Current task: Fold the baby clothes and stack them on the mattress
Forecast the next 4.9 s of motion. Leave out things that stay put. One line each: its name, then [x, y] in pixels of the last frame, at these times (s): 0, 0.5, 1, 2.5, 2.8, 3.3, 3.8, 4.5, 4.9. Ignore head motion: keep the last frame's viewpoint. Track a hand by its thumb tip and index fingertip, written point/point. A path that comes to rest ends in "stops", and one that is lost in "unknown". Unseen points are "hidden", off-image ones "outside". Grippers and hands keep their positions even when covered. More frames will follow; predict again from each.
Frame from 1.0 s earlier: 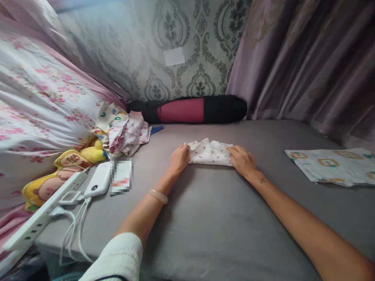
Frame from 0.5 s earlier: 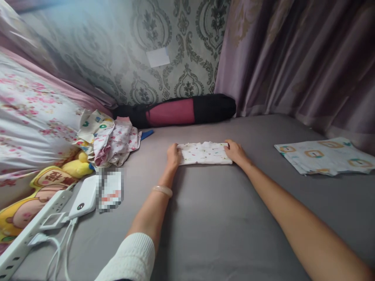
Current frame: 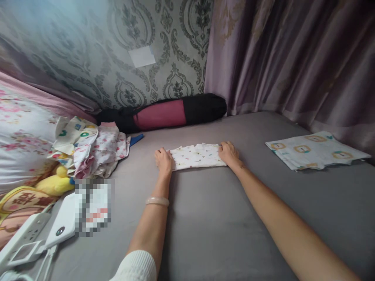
left hand: [168, 152]/[164, 150] [188, 153]/[190, 145] [188, 151]/[192, 149] [187, 153]/[182, 147] [185, 152]/[178, 149] [184, 156]/[177, 151] [179, 156]/[173, 150] [184, 154]/[178, 148] [191, 158]/[185, 151]
right hand: [221, 147]/[220, 146] [197, 144]/[199, 146] [198, 143]/[196, 144] [200, 154]/[200, 147] [202, 153]/[203, 146] [207, 154]/[211, 146] [209, 152]/[213, 144] [202, 153]/[205, 145] [199, 156]/[201, 148]

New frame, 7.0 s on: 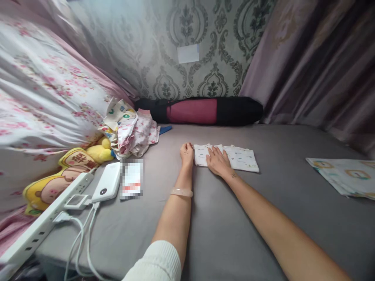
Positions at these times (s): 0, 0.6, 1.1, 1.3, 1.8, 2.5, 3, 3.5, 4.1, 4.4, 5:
right hand: [208, 155]/[209, 148] [199, 155]/[199, 148] [191, 154]/[193, 146] [190, 156]/[193, 148] [201, 155]/[201, 148] [209, 155]/[207, 148] [215, 155]/[212, 148] [221, 156]/[219, 149] [226, 155]/[224, 148] [227, 154]/[224, 148] [228, 153]/[227, 148]

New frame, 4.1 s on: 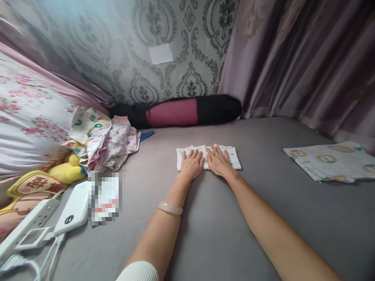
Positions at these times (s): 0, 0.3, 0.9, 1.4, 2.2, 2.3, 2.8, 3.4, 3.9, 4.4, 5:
left hand: [204, 159]/[203, 153] [204, 158]/[203, 152] [203, 158]/[202, 153] [202, 158]/[201, 153] [197, 157]/[194, 152] [195, 156]/[192, 151] [193, 155]/[188, 149] [194, 155]/[188, 149] [204, 159]/[200, 152] [199, 157]/[196, 152] [197, 153]/[192, 148]
right hand: [208, 156]/[207, 149] [210, 155]/[207, 149] [211, 153]/[210, 148] [211, 154]/[210, 148] [218, 151]/[219, 146] [221, 150]/[223, 146] [223, 151]/[223, 147] [220, 151]/[223, 147] [212, 155]/[213, 148] [203, 157]/[203, 150] [211, 152]/[213, 147]

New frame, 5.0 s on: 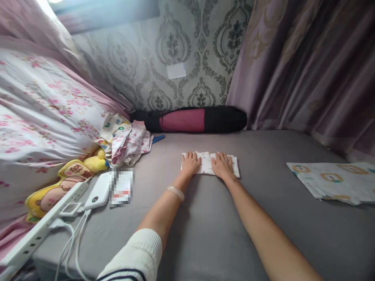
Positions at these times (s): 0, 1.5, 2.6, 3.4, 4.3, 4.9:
white baby garment with small print: [209, 164] [212, 150] [210, 172] stops
left hand: [200, 158]/[196, 154] [189, 144]/[193, 142] [199, 180]/[199, 178] [206, 174]/[205, 173] [208, 170]/[204, 161] [195, 167]/[192, 160]
right hand: [213, 159]/[216, 154] [236, 147]/[230, 146] [224, 182]/[222, 181] [215, 174]/[213, 175] [213, 170]/[212, 162] [221, 169]/[223, 162]

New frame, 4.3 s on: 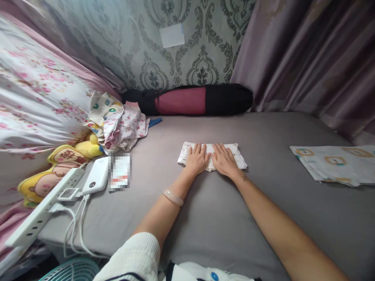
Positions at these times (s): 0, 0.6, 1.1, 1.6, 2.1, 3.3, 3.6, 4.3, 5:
left hand: [209, 154]/[204, 145] [195, 151]/[192, 144] [191, 151]/[187, 143] [199, 151]/[196, 144] [203, 153]/[201, 146] [189, 154]/[190, 150] [186, 153]/[185, 149] [179, 148]/[182, 147] [177, 148]/[181, 146]
right hand: [214, 154]/[214, 146] [222, 153]/[224, 145] [230, 153]/[234, 145] [221, 152]/[224, 144] [225, 151]/[228, 143] [216, 155]/[217, 146] [205, 152]/[208, 143] [195, 152]/[199, 144] [187, 154]/[191, 145]

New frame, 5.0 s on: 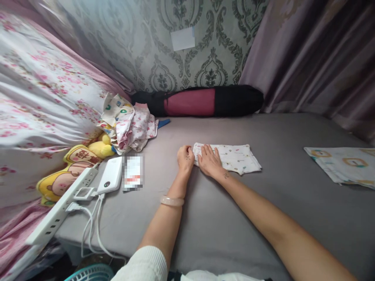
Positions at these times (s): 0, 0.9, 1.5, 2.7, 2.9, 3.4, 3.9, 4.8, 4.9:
left hand: [188, 149]/[192, 147] [185, 148]/[188, 146] [188, 149]/[191, 148] [202, 155]/[205, 151] [205, 156]/[206, 151] [205, 157]/[207, 152] stops
right hand: [199, 155]/[202, 146] [193, 153]/[194, 145] [195, 152]/[197, 144] [206, 153]/[206, 145] [209, 152]/[210, 145] [212, 152]/[213, 144] [213, 152]/[215, 145] [224, 153]/[225, 146] [224, 153]/[225, 147]

